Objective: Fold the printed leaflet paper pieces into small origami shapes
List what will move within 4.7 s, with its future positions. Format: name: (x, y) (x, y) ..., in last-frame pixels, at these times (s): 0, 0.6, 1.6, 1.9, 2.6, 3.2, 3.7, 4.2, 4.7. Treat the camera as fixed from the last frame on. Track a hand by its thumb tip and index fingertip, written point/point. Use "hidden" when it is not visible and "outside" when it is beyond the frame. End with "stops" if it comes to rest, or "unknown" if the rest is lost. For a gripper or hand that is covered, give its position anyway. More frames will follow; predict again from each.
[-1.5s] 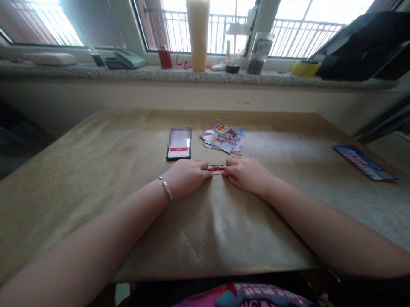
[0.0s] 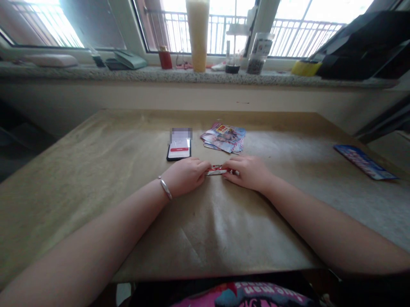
left hand: (204, 174)/(208, 172) (212, 173)/(213, 172) (210, 167)/(213, 167) (210, 166)/(210, 169) (209, 169)/(211, 168) (213, 171)/(211, 172) (209, 171)/(205, 173) stops
right hand: (224, 175)/(223, 171) (222, 172)/(221, 173) (220, 164)/(218, 167) (220, 165)/(219, 167) (220, 168)/(220, 167) (217, 171)/(219, 172) (222, 170)/(222, 173) (233, 170)/(232, 172) (234, 169)/(233, 170)

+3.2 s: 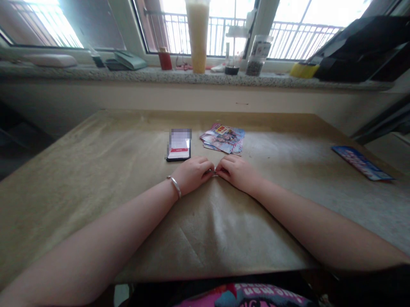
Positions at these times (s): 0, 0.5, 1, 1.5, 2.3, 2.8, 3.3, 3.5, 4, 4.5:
left hand: (213, 172)/(211, 172) (209, 172)/(205, 174) (207, 171)/(203, 174) (206, 171)/(202, 174) (201, 170)/(198, 173) (197, 170)/(195, 172) (207, 171)/(210, 174) (205, 170)/(209, 173) (211, 170)/(211, 172) (210, 170)/(210, 172)
right hand: (216, 172)/(218, 173) (221, 171)/(221, 173) (232, 170)/(231, 173) (233, 170)/(233, 170) (223, 170)/(224, 171) (224, 170)/(225, 171) (223, 170)/(222, 170) (225, 170)/(222, 172) (222, 169)/(219, 171) (221, 168)/(221, 170)

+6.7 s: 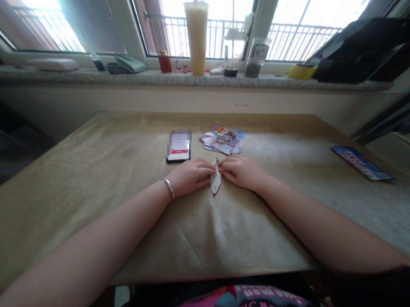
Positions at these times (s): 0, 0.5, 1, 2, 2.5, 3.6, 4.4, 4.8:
left hand: (212, 181)/(218, 175) (212, 181)/(217, 175) (214, 182)/(214, 175) (210, 178)/(212, 177) (214, 180)/(213, 177) (211, 176)/(208, 176) (210, 174)/(209, 174) (211, 171)/(209, 175)
right hand: (223, 173)/(219, 173) (219, 171)/(217, 162) (219, 173)/(218, 173) (221, 177)/(219, 176) (223, 174)/(222, 176) (220, 176)/(220, 177) (218, 175)/(218, 177) (217, 171)/(222, 175)

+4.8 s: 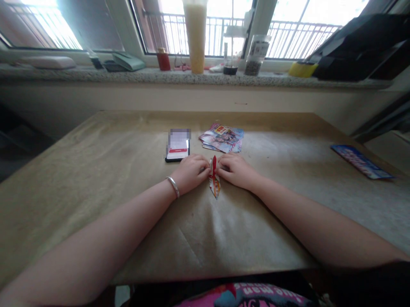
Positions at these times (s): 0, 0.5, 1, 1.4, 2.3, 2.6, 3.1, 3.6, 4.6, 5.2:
left hand: (210, 170)/(208, 174) (211, 171)/(207, 171) (209, 173)/(213, 173) (210, 174)/(213, 174) (207, 176)/(214, 172) (204, 179)/(216, 176) stops
right hand: (216, 170)/(221, 174) (216, 168)/(220, 172) (218, 168)/(220, 166) (217, 169)/(217, 168) (217, 168)/(214, 165) (218, 168)/(218, 165) (217, 169)/(217, 166) (217, 169)/(215, 166) (223, 175)/(218, 179) (222, 176)/(215, 176)

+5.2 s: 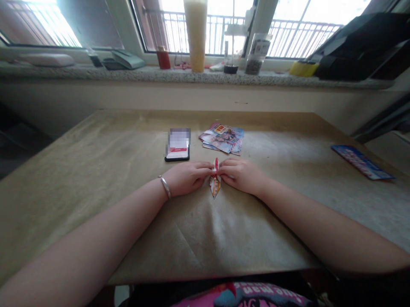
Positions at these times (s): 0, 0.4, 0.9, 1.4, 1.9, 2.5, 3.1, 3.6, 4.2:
left hand: (203, 177)/(217, 176) (204, 178)/(217, 176) (203, 178)/(214, 176) (206, 179)/(213, 178) (209, 180)/(212, 181) (208, 176)/(214, 169) (211, 179)/(212, 173) stops
right hand: (222, 176)/(215, 176) (223, 177)/(214, 179) (224, 177)/(219, 178) (223, 176)/(219, 176) (223, 174)/(221, 176) (216, 186)/(216, 176) (218, 176)/(216, 176) (219, 178)/(219, 179) (217, 175)/(217, 177)

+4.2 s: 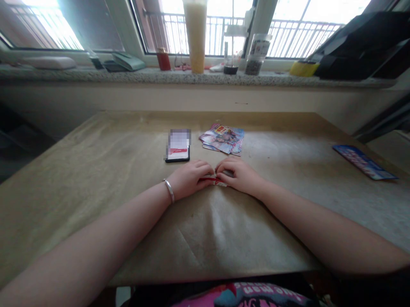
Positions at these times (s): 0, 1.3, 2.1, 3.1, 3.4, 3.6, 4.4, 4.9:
folded red and white leaflet paper: (217, 180) (215, 171) (215, 173) (217, 179) (215, 180) (213, 179) (214, 177) (214, 173)
left hand: (213, 181)/(213, 178) (208, 174)/(213, 171) (211, 176)/(213, 177) stops
right hand: (218, 176)/(218, 178) (220, 173)/(219, 167) (222, 175)/(220, 176) (224, 176)/(217, 176) (220, 179)/(217, 178) (219, 181)/(218, 179) (218, 180)/(215, 179) (220, 177)/(219, 179)

